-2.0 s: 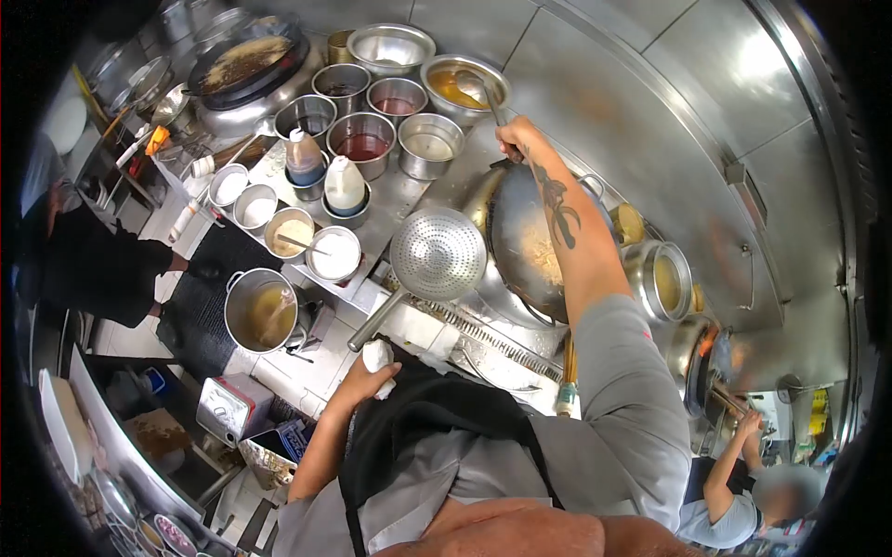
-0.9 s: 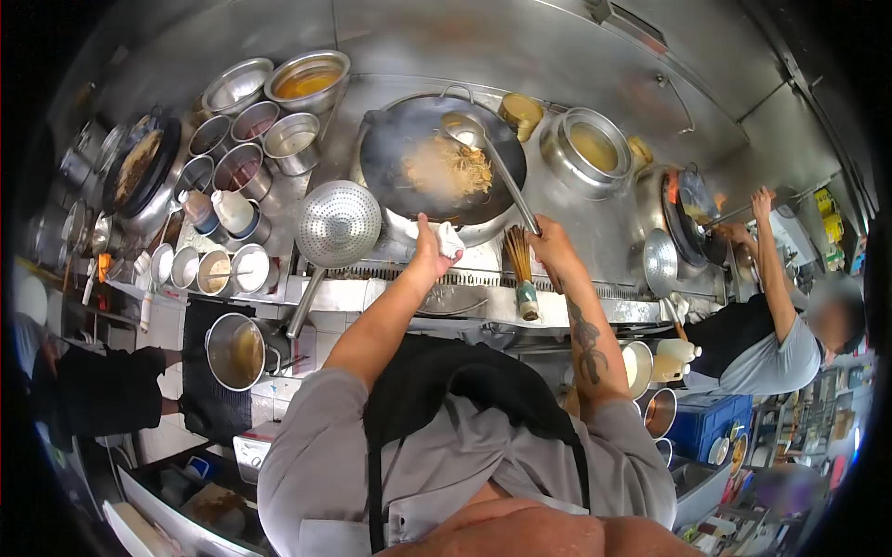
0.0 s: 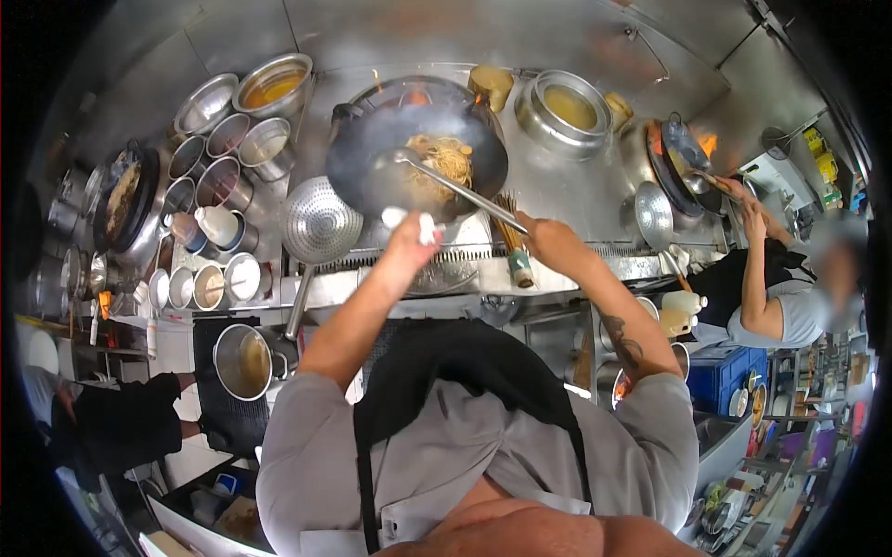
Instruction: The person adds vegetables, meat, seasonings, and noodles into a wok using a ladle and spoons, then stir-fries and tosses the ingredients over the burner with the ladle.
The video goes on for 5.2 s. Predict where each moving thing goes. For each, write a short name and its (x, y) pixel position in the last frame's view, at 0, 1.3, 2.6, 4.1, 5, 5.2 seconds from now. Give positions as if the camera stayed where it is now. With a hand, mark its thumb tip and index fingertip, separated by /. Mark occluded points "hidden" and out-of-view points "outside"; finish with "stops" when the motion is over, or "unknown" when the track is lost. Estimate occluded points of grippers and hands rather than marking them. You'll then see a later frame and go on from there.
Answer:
long steel ladle: (457, 189) (482, 167) (500, 143) (476, 184) (474, 215) (487, 212)
black wok with noodles: (417, 162) (421, 171) (415, 142) (423, 159) (417, 169) (418, 166)
white cloth: (414, 224) (408, 275) (399, 208) (405, 226) stops
left hand: (420, 209)/(422, 211) (418, 258)/(421, 261) (407, 196)/(408, 198) (412, 229)/(416, 233) (411, 215)/(412, 220) (409, 216)/(411, 219)
right hand: (530, 238)/(526, 224) (533, 218)/(533, 206) (533, 204)/(533, 195) (532, 225)/(519, 212) (554, 255)/(543, 238) (560, 259)/(547, 242)

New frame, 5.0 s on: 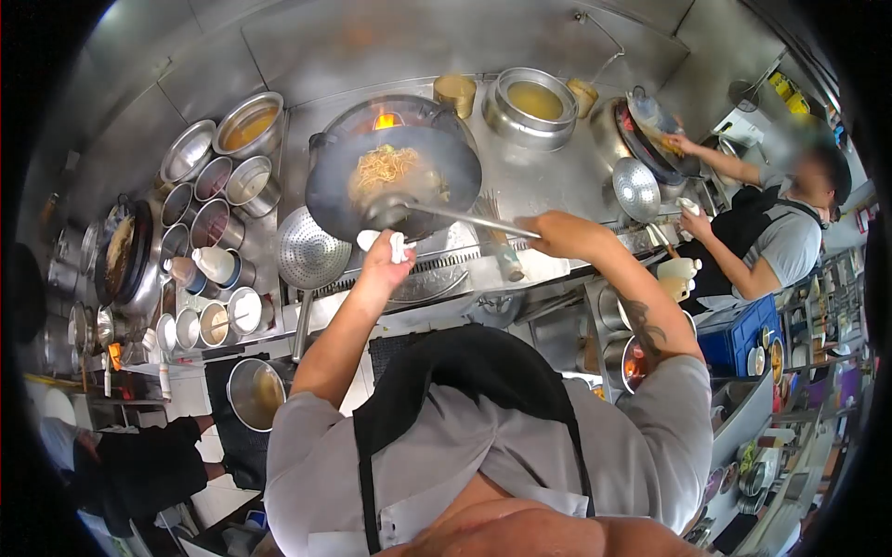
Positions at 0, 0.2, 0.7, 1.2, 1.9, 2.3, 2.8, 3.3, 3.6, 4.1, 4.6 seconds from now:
long steel ladle: (449, 214) (460, 210) (467, 178) (456, 148) (425, 178) (444, 198) (444, 187) (432, 170) (443, 204) (441, 182) (454, 162)
black wok with noodles: (394, 184) (396, 180) (397, 171) (387, 156) (386, 179) (395, 172) (398, 177) (400, 187) (392, 182) (395, 172) (388, 158)
white cloth: (387, 244) (384, 242) (384, 260) (382, 223) (387, 237) (383, 237) (391, 260) (398, 289) (385, 240) (383, 250) (380, 223)
left hand: (392, 226)/(395, 231) (391, 227)/(393, 230) (393, 249)/(392, 249) (391, 213)/(390, 213) (397, 219)/(397, 220) (396, 230)/(398, 232) (397, 252)/(401, 257) (406, 272)/(408, 275) (392, 223)/(392, 227) (393, 241)/(395, 244) (391, 211)/(390, 214)
right hand: (530, 239)/(518, 226) (537, 242)/(523, 228) (545, 215)/(532, 200) (492, 188)/(490, 178) (507, 204)/(495, 191) (515, 229)/(502, 213) (509, 225)/(498, 216) (497, 214)/(488, 191) (515, 228)/(499, 210) (503, 218)/(498, 204) (506, 209)/(505, 195)

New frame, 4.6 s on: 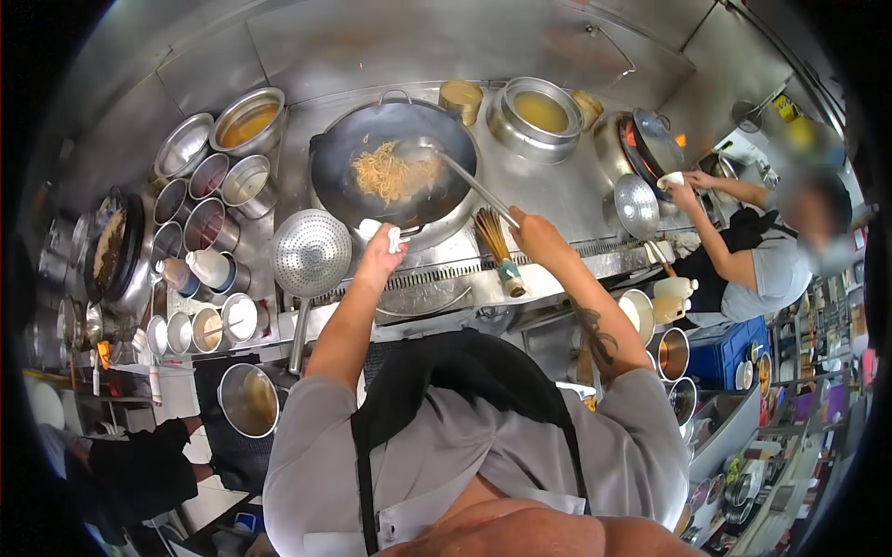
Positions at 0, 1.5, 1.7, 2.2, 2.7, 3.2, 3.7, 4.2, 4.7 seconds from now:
long steel ladle: (466, 177) (450, 192) (457, 222) (470, 180) (428, 157) (432, 196) (446, 196) (448, 217) (436, 190)
black wok with noodles: (394, 167) (403, 210) (397, 194) (398, 197) (388, 165) (392, 192) (406, 187) (405, 204) (400, 186)
white cloth: (383, 234) (405, 302) (392, 253) (395, 292) (387, 234) (395, 250) (399, 274) (402, 301) (389, 265)
left hand: (395, 223)/(394, 225) (410, 281)/(414, 285) (398, 244)/(400, 246) (402, 275)/(404, 278) (397, 222)/(395, 225) (400, 229)/(402, 231) (410, 264)/(411, 265) (410, 276)/(413, 278) (397, 257)/(398, 260)
right hand: (516, 229)/(515, 214) (520, 228)/(515, 219) (535, 249)/(526, 236) (519, 246)/(520, 225) (445, 191)/(447, 192) (511, 222)/(495, 205) (505, 235)/(494, 223) (509, 241)/(499, 234) (497, 230)/(489, 211)

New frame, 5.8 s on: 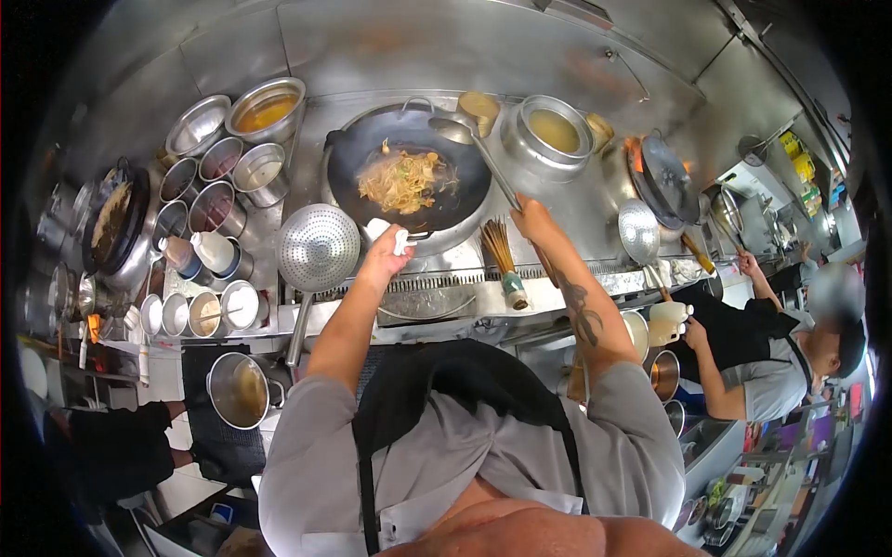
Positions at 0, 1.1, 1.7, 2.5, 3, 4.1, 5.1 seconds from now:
long steel ladle: (488, 162) (460, 237) (469, 228) (479, 185) (445, 165) (463, 194) (488, 172)
black wok with noodles: (408, 170) (415, 204) (415, 190) (416, 192) (406, 169) (418, 207) (406, 177)
white cloth: (390, 235) (407, 261) (399, 251) (391, 266) (396, 236) (412, 307) (391, 236)
left hand: (404, 228)/(402, 230) (418, 242)/(419, 246) (411, 239)/(410, 243) (405, 259)/(406, 264) (406, 225)/(404, 229) (422, 294)/(424, 294) (407, 228)/(403, 230)
right hand: (513, 210)/(515, 201) (531, 266)/(518, 255) (535, 261)/(525, 243) (526, 239)/(525, 222) (457, 197)/(459, 200) (514, 242)/(509, 222) (529, 220)/(529, 203)

